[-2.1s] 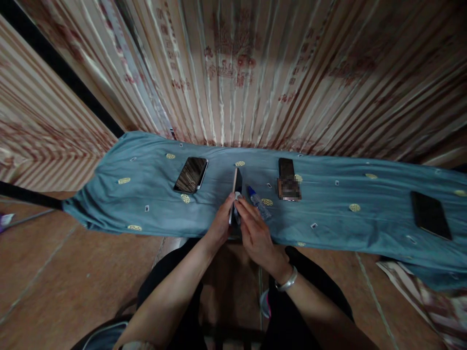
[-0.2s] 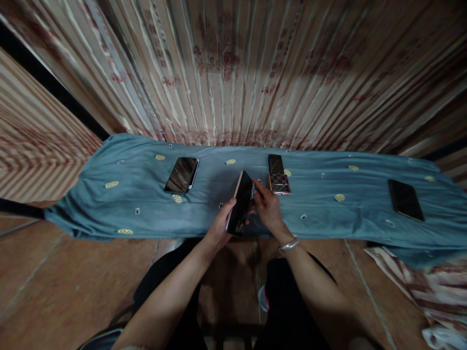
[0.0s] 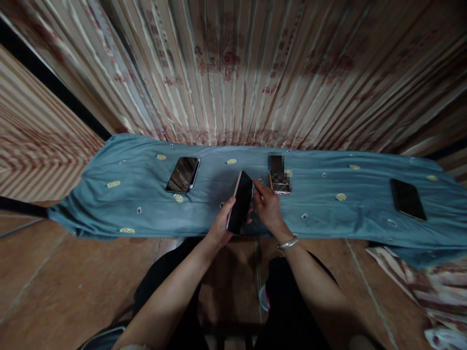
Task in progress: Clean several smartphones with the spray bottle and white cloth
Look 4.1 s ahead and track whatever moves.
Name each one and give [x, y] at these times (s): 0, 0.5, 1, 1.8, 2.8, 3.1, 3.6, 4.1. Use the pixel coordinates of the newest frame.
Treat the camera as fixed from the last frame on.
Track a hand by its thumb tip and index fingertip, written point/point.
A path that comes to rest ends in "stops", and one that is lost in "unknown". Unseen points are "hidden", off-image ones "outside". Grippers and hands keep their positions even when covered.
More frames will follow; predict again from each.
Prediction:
lavender-backed smartphone: [240, 202] [241, 203] [239, 206] [229, 194] [226, 194] [223, 195] [215, 193] [230, 201]
white cloth: hidden hidden [246, 190] [218, 213] [219, 213] [220, 209] [232, 219] [243, 196]
left hand: [234, 196]/[247, 197] [235, 195]/[248, 199] [236, 198]/[246, 201] [221, 193]/[235, 197] [217, 192]/[230, 199] [213, 189]/[228, 194] [204, 186]/[219, 186] [223, 193]/[235, 194]
right hand: [255, 191]/[250, 180] [257, 189]/[250, 179] [250, 194]/[241, 182] [225, 225]/[211, 215] [223, 223]/[212, 212] [225, 225]/[214, 211] [233, 215]/[225, 205] [243, 200]/[237, 191]

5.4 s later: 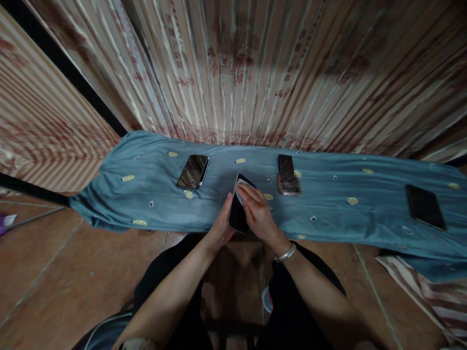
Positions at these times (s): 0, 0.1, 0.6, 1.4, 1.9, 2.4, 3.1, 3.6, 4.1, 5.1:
lavender-backed smartphone: [239, 206] [237, 206] [233, 189] [244, 203] [243, 193] [228, 183] [226, 187] [224, 184] [234, 192] [258, 201]
white cloth: [240, 190] [238, 193] [228, 201] [251, 184] [245, 191] [240, 197] [233, 201] [227, 201] [237, 196] [276, 194]
left hand: [233, 193]/[246, 189] [231, 192]/[244, 189] [223, 190]/[241, 193] [245, 199]/[255, 205] [238, 187]/[249, 190] [220, 177]/[233, 178] [218, 179]/[235, 184] [214, 185]/[235, 186] [232, 192]/[237, 187] [260, 221]/[253, 193]
right hand: [245, 203]/[233, 188] [242, 205]/[231, 190] [236, 216]/[223, 199] [255, 192]/[248, 174] [254, 191]/[248, 177] [243, 201]/[234, 190] [234, 210]/[224, 204] [228, 211]/[218, 200] [236, 201]/[231, 190] [273, 181]/[271, 178]

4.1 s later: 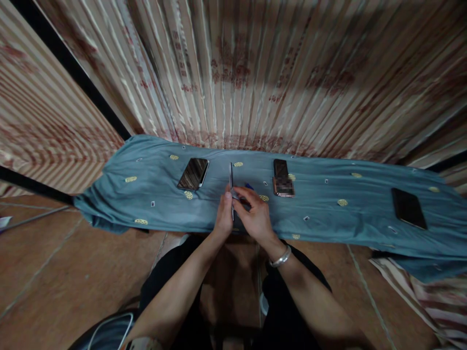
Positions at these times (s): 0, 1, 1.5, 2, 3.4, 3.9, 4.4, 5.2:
lavender-backed smartphone: [232, 193] [255, 201] [256, 210] [242, 202] [216, 190] [234, 186] [242, 211] [226, 189]
white cloth: [235, 195] [271, 195] [268, 197] [256, 197] [221, 215] [230, 205] [240, 191] [228, 212]
left hand: [231, 193]/[235, 188] [257, 220]/[250, 194] [259, 219]/[259, 201] [237, 197]/[245, 202] [199, 182]/[224, 182] [222, 193]/[238, 191] [234, 198]/[244, 191] [212, 189]/[241, 190]
right hand: [234, 200]/[230, 190] [268, 182]/[266, 179] [265, 182]/[264, 183] [251, 188]/[248, 187] [230, 218]/[219, 205] [233, 212]/[223, 196] [245, 198]/[238, 179] [231, 224]/[219, 205]

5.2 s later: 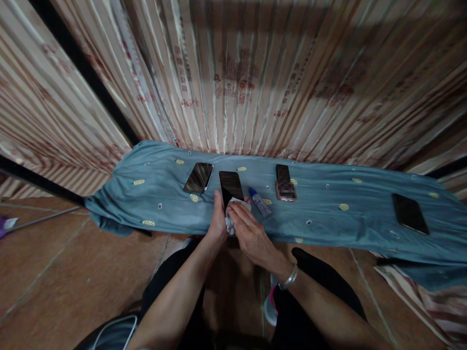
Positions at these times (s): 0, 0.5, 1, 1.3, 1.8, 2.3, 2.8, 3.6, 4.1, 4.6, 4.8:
lavender-backed smartphone: [231, 192] [225, 193] [228, 194] [228, 194] [239, 201] [250, 208] [249, 196] [280, 192] [289, 185] stops
white cloth: [233, 214] [232, 220] [241, 213] [244, 213] [249, 209] [267, 199] [275, 215] [301, 222] [303, 208] stops
left hand: [218, 192]/[246, 193] [210, 188]/[232, 183] [213, 185]/[239, 184] [216, 185]/[237, 185] [230, 192]/[247, 194] [242, 199]/[255, 199] [237, 188]/[254, 188] [264, 186]/[277, 191] [286, 198]/[284, 191] [289, 196]/[285, 188] [290, 195]/[286, 188]
right hand: [237, 226]/[225, 207] [242, 231]/[224, 219] [249, 219]/[234, 208] [251, 215]/[239, 204] [254, 209]/[245, 199] [269, 194]/[264, 188] [269, 199]/[265, 203] [293, 206]/[291, 208] [297, 194]/[297, 200] stops

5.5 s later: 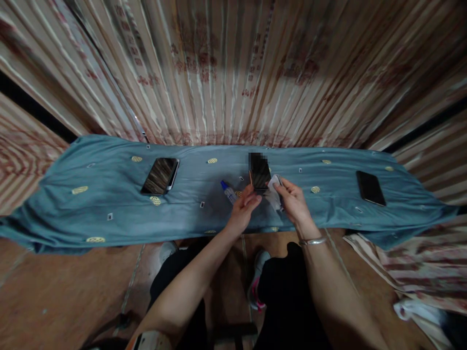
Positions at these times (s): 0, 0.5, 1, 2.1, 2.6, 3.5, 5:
white cloth: [274, 193] [236, 197] [212, 202] [203, 201] [197, 196] [202, 199] [202, 201]
clear spray bottle with blue cap: [231, 193] [231, 193] [231, 193] [231, 193] [230, 194] [226, 207] [232, 196]
left hand: [260, 196]/[255, 187] [234, 197]/[233, 196] [210, 194]/[210, 203] unknown
right hand: [273, 183]/[269, 181] [242, 188]/[235, 186] [221, 194]/[224, 180] [202, 212]/[195, 211] [223, 197]/[226, 183] [222, 192]/[207, 189] [229, 197]/[230, 179]

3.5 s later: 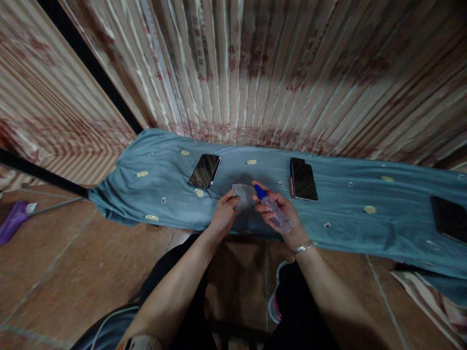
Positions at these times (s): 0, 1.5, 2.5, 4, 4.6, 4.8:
white cloth: [244, 196] [243, 199] [251, 196] [253, 200] [281, 177] [287, 165]
clear spray bottle with blue cap: [274, 209] [273, 199] hidden hidden [282, 207] [282, 207]
dark green smartphone: [204, 171] [204, 171] [204, 171] [205, 164] [243, 186] [249, 187]
left hand: [242, 197]/[244, 189] [237, 195]/[238, 190] [234, 189]/[232, 181] [211, 176]/[193, 161] [232, 188]/[245, 191] [237, 189]/[251, 194]
right hand: [267, 193]/[251, 188] [267, 199]/[269, 181] [256, 194]/[255, 191] [259, 196]/[259, 195] [287, 178]/[287, 176] [289, 171]/[285, 165]

